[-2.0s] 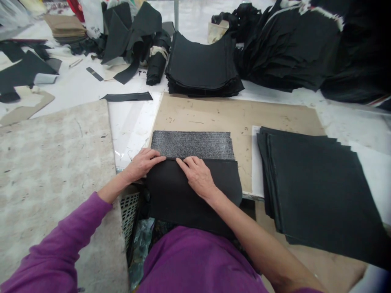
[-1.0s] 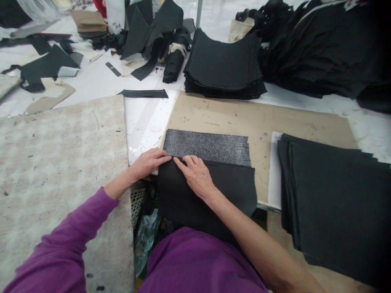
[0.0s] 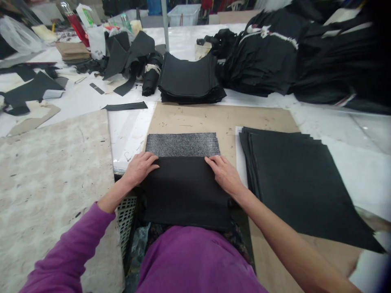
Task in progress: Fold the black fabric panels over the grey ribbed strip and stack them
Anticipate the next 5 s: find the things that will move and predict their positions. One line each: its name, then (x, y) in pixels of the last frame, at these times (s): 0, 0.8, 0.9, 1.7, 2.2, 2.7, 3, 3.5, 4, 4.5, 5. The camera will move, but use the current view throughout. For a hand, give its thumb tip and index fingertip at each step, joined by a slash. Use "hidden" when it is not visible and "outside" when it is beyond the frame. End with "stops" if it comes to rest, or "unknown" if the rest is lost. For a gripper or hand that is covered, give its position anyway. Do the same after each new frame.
black fabric panel: (186, 190) (198, 186) (247, 185) (297, 182) stops
black fabric panel: hidden hidden (170, 191) (170, 191) (187, 183) (188, 183) (187, 182) (186, 182) (187, 181) (188, 184) (187, 184)
left hand: (158, 166)/(158, 159) (154, 164)/(157, 163) (159, 169)/(159, 162) (204, 160)/(205, 156) (207, 162)/(206, 161) (203, 161)/(208, 149) (206, 160)/(206, 154) (205, 158)/(210, 156) (204, 160)/(211, 158) (190, 159)/(195, 156) (177, 159)/(186, 157)
right hand: (215, 167)/(205, 159) (229, 156)/(225, 156) (283, 147)/(274, 150) (311, 166)/(324, 148) (216, 164)/(214, 154) (211, 165)/(212, 159) (217, 161)/(214, 154) (222, 157)/(216, 157) (231, 160)/(221, 160) (213, 166)/(205, 156) (210, 164)/(201, 156)

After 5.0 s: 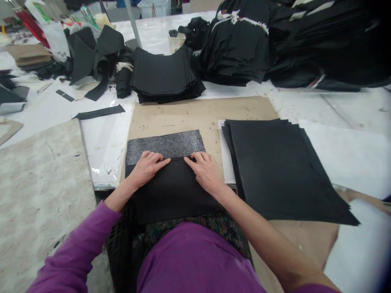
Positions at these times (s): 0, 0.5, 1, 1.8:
left hand: (160, 165)/(170, 160) (145, 165)/(154, 160) (140, 168)/(150, 164) (128, 171)/(138, 165)
right hand: (194, 165)/(185, 158) (178, 168)/(168, 159) (168, 168)/(161, 161) (154, 170)/(144, 163)

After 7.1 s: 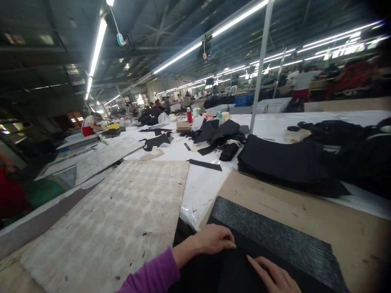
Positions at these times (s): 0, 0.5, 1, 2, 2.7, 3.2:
black fabric panel: (244, 275) (266, 273) (267, 279) outside stops
left hand: (237, 249)/(235, 246) (235, 247)/(233, 243) (231, 240)/(231, 240) stops

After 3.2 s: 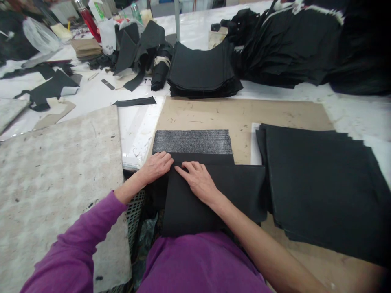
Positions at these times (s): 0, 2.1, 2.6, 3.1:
black fabric panel: (213, 199) hidden hidden (342, 202)
left hand: (171, 163)/(170, 165) (160, 168)/(164, 159) (183, 164)/(187, 154) (188, 167)/(191, 159)

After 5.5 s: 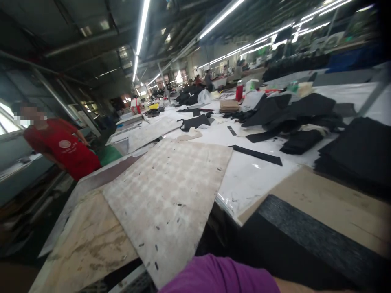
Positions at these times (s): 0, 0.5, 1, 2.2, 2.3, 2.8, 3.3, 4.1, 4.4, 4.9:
black fabric panel: (287, 260) (258, 262) outside outside outside outside outside outside outside outside

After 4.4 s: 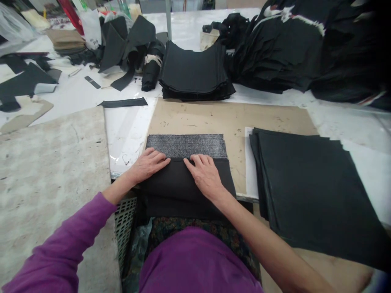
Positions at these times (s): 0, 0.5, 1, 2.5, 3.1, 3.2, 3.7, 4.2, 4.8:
black fabric panel: (188, 187) (188, 187) (189, 189) (188, 195) (318, 196) (308, 193) (320, 195) stops
left hand: (162, 164)/(171, 161) (148, 163)/(155, 159) (144, 165)/(154, 161) (155, 179)/(156, 165) (162, 174)/(161, 159) (167, 172)/(167, 159) (215, 163)/(215, 158) (214, 163)/(215, 159) (216, 167)/(216, 168)
right hand: (190, 168)/(184, 160) (176, 168)/(166, 159) (176, 168)/(165, 159) (191, 175)/(192, 172) (374, 189)/(379, 202) (359, 191)/(363, 202) (322, 175)/(326, 161) (224, 167)/(219, 157) (222, 167)/(217, 157)

